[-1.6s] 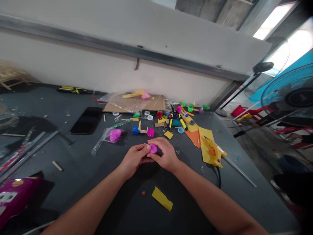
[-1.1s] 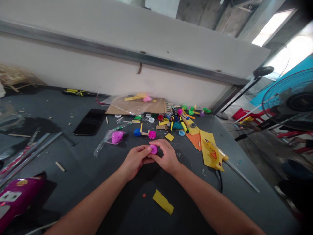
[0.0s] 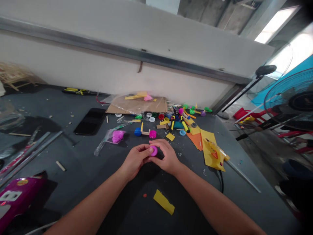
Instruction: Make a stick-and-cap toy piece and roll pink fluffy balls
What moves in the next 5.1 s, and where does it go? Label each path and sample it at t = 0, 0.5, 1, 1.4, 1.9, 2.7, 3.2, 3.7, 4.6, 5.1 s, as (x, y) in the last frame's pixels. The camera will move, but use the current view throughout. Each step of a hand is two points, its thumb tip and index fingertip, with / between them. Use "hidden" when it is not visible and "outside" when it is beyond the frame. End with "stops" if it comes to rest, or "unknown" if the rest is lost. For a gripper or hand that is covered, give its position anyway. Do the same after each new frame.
right hand: (149, 159)/(151, 146) (148, 157)/(151, 147) (149, 159)/(151, 146) (148, 158)/(151, 144) (148, 157)/(150, 147) (148, 158)/(151, 146) (148, 160)/(149, 147) (147, 159)/(149, 147) (153, 154)/(153, 144) (151, 156)/(152, 145)

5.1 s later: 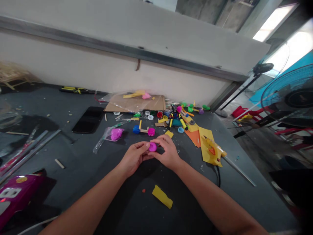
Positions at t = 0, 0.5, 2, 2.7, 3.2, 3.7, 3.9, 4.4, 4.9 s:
small round pink cap piece: (153, 147) (152, 147) (150, 141) hidden hidden hidden hidden hidden (170, 151)
yellow paper strip: (162, 196) (162, 196) (162, 196) (162, 196) (162, 196) (163, 191) (167, 178) (175, 152) (175, 152)
short thin wooden stick: hidden hidden hidden (149, 145) (149, 145) (149, 145) (149, 145) (149, 145) (162, 141)
left hand: (151, 145)/(152, 146) (151, 144)/(152, 145) (151, 141)/(149, 138) (126, 104)/(128, 101) (178, 131)/(186, 127) unknown
right hand: (149, 152)/(151, 142) (149, 153)/(150, 141) (150, 145)/(150, 137) (160, 133)/(161, 131) (161, 154)/(160, 156) (160, 185)/(156, 180) (167, 165)/(160, 159) (163, 173)/(153, 156) (167, 151)/(158, 140)

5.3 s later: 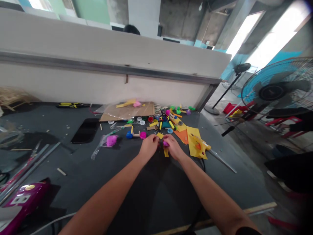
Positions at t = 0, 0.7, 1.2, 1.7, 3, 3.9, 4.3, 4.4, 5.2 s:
small round pink cap piece: (166, 144) (155, 141) (155, 142) (154, 142) (156, 142) (156, 142) (156, 143) stops
left hand: (158, 140)/(160, 141) (154, 138)/(156, 137) (156, 140)/(156, 140) (157, 143)/(157, 141) (155, 140)/(155, 142) (156, 142)/(157, 142) (154, 139)/(157, 141) stops
right hand: (164, 139)/(162, 139) (152, 145)/(153, 137) (151, 146)/(152, 138) (153, 147)/(151, 138) (152, 147)/(152, 137) (153, 146)/(153, 137) (154, 144)/(153, 138) (154, 144)/(152, 137) (153, 145)/(150, 141)

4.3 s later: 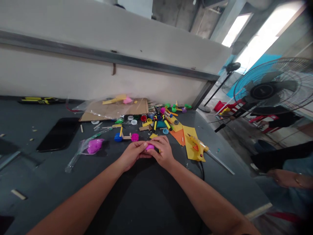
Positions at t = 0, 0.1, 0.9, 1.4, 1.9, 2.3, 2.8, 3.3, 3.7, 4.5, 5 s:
left hand: (148, 144)/(151, 146) (148, 144)/(151, 146) (152, 149)/(153, 148) (150, 147)/(152, 148) (148, 144)/(148, 149) (152, 148)/(151, 151) (150, 147)/(151, 151) (150, 147)/(150, 151) (152, 148)/(151, 152) (150, 147)/(151, 147) (149, 145)/(150, 147)
right hand: (147, 150)/(146, 142) (148, 150)/(145, 141) (147, 151)/(143, 146) (147, 151)/(144, 144) (146, 152)/(146, 142) (145, 155)/(145, 142) (144, 156)/(146, 146) (147, 153)/(147, 146) (145, 155)/(147, 144) (146, 152)/(148, 143) (145, 151)/(147, 142)

